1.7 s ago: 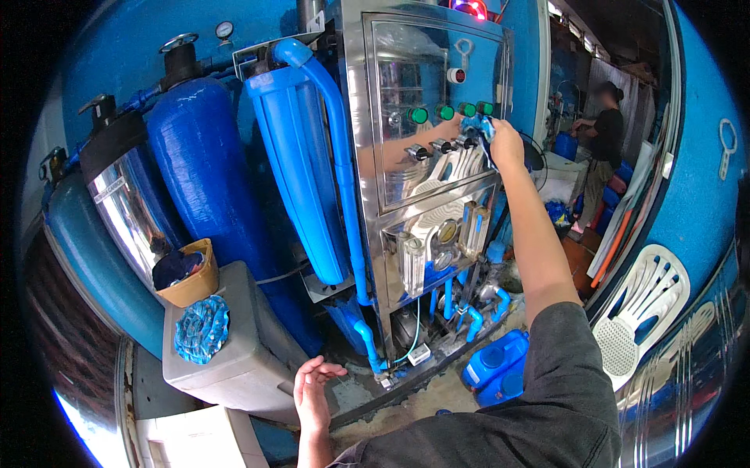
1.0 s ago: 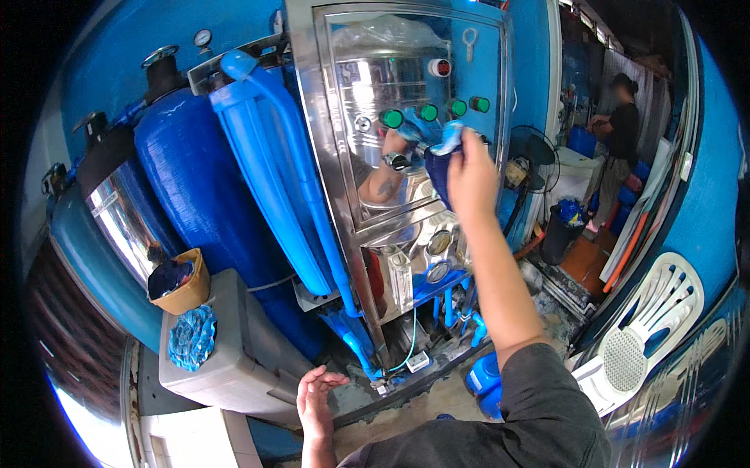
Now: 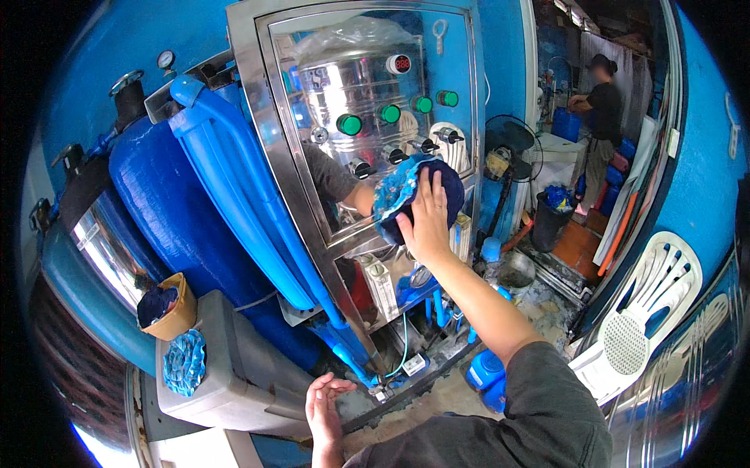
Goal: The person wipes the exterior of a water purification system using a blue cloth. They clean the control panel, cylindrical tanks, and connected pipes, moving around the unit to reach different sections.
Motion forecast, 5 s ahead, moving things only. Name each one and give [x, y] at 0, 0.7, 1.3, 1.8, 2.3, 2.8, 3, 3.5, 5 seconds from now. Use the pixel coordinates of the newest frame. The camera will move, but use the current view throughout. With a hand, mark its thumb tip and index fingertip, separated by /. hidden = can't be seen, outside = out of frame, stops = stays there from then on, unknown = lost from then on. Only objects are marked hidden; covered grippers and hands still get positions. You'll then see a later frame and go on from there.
round blue patterned cloth with navy back: [416, 199] [420, 181] [426, 195] [460, 173] [412, 186] [387, 209] [383, 195] [351, 201] [380, 135]
left hand: [318, 392]/[330, 375] [321, 382]/[335, 367] [330, 369]/[342, 356] [333, 369]/[347, 355] [333, 378]/[345, 365] [318, 397]/[331, 381] [311, 403]/[323, 388] stops
right hand: [409, 202]/[428, 172] [419, 177]/[431, 160] [416, 192]/[440, 161] [447, 175]/[464, 158] [408, 199]/[411, 177] [386, 211]/[385, 192] [384, 210]/[387, 185] [356, 212]/[359, 195] [351, 178]/[343, 141]

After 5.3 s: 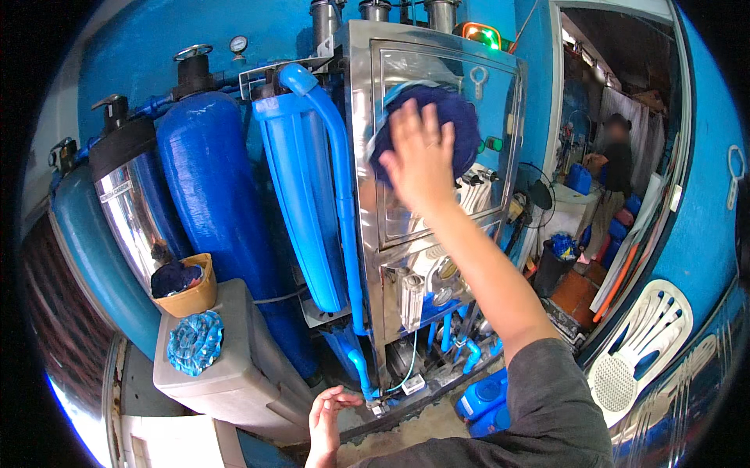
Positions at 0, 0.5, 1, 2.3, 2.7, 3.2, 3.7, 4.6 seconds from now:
round blue patterned cloth with navy back: [428, 133] [388, 191] [411, 192] [477, 174] [483, 154] [456, 212] [466, 190] [509, 94]
left hand: [327, 401]/[340, 388] [333, 398]/[347, 385] [299, 417]/[312, 404] [299, 415]/[314, 402] [296, 416]/[311, 404] [302, 418]/[317, 405] [321, 421]/[335, 407] [377, 405]/[386, 388]
right hand: [386, 161]/[403, 120] [336, 213]/[371, 162] [390, 193]/[416, 169] [475, 151]/[466, 140] [448, 154]/[455, 136] [451, 166]/[462, 161] [445, 180]/[451, 164] [466, 99]/[473, 71]

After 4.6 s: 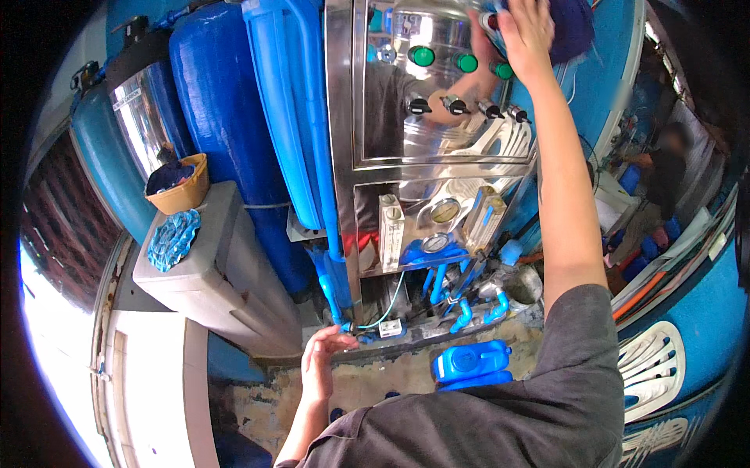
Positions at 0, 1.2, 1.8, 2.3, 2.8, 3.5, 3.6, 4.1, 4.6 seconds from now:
round blue patterned cloth with navy back: [559, 26] [373, 169] [433, 214] [437, 255] [387, 320] [467, 162] [389, 168] [449, 156] [488, 161]
left hand: [315, 343]/[334, 327] [285, 337]/[303, 326] [286, 340]/[304, 330] [301, 351]/[318, 338] [378, 326]/[369, 309] [337, 355]/[336, 342] [339, 353]/[338, 339] [307, 349]/[309, 338] [306, 344]/[308, 333]
right hand: [502, 19]/outside [346, 209]/[362, 159] [421, 225]/[430, 196] [449, 248]/[448, 234] [436, 296]/[431, 287] [436, 152]/[488, 132] [373, 192]/[392, 146] [432, 145]/[479, 132] [474, 146]/[513, 151]

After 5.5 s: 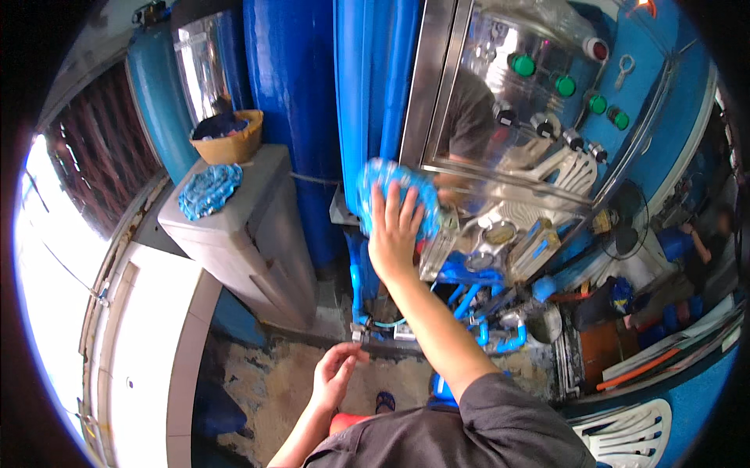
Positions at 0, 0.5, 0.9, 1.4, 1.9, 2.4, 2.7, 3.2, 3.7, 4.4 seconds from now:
round blue patterned cloth with navy back: [397, 202] outside [621, 30] outside [602, 19] [630, 144] [584, 225] hidden hidden [338, 432]
left hand: [354, 359]/[358, 346] [351, 353]/[354, 340] [351, 347]/[355, 335] [363, 346]/[368, 333] [355, 342]/[359, 331] [341, 361]/[344, 349] [348, 367]/[349, 350] [310, 411]/[308, 397] outside unknown
right hand: [376, 219]/[376, 191] [487, 7]/outside [605, 18]/[632, 1] outside [604, 20]/outside [616, 154]/[638, 135] [528, 224]/[559, 208] [308, 410]/[294, 386] [288, 466]/[277, 450] [322, 432]/[324, 421]

